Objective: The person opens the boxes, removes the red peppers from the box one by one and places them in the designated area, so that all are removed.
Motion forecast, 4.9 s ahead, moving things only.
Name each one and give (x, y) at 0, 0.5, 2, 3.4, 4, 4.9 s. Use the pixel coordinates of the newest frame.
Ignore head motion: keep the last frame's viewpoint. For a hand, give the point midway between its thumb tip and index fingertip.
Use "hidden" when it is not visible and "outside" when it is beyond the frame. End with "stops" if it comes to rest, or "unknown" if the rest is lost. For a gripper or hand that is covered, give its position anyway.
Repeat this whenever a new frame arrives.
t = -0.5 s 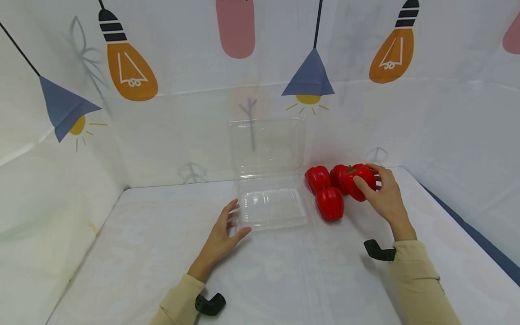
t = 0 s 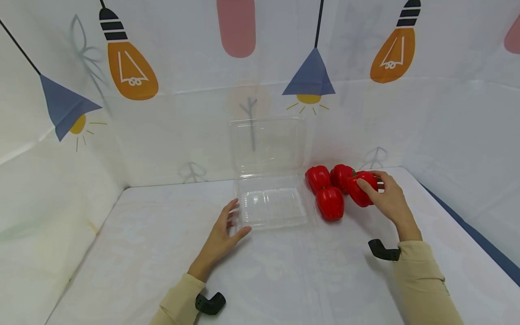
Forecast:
red bell pepper: (362, 189) (363, 193) (359, 203) stops
clear plastic clamshell box: (271, 191) (271, 191) (272, 193) (273, 199) (273, 202) (284, 235)
left hand: (244, 215) (243, 216) (244, 217) (231, 208) (233, 212) (237, 235)
right hand: (371, 178) (372, 181) (367, 193) stops

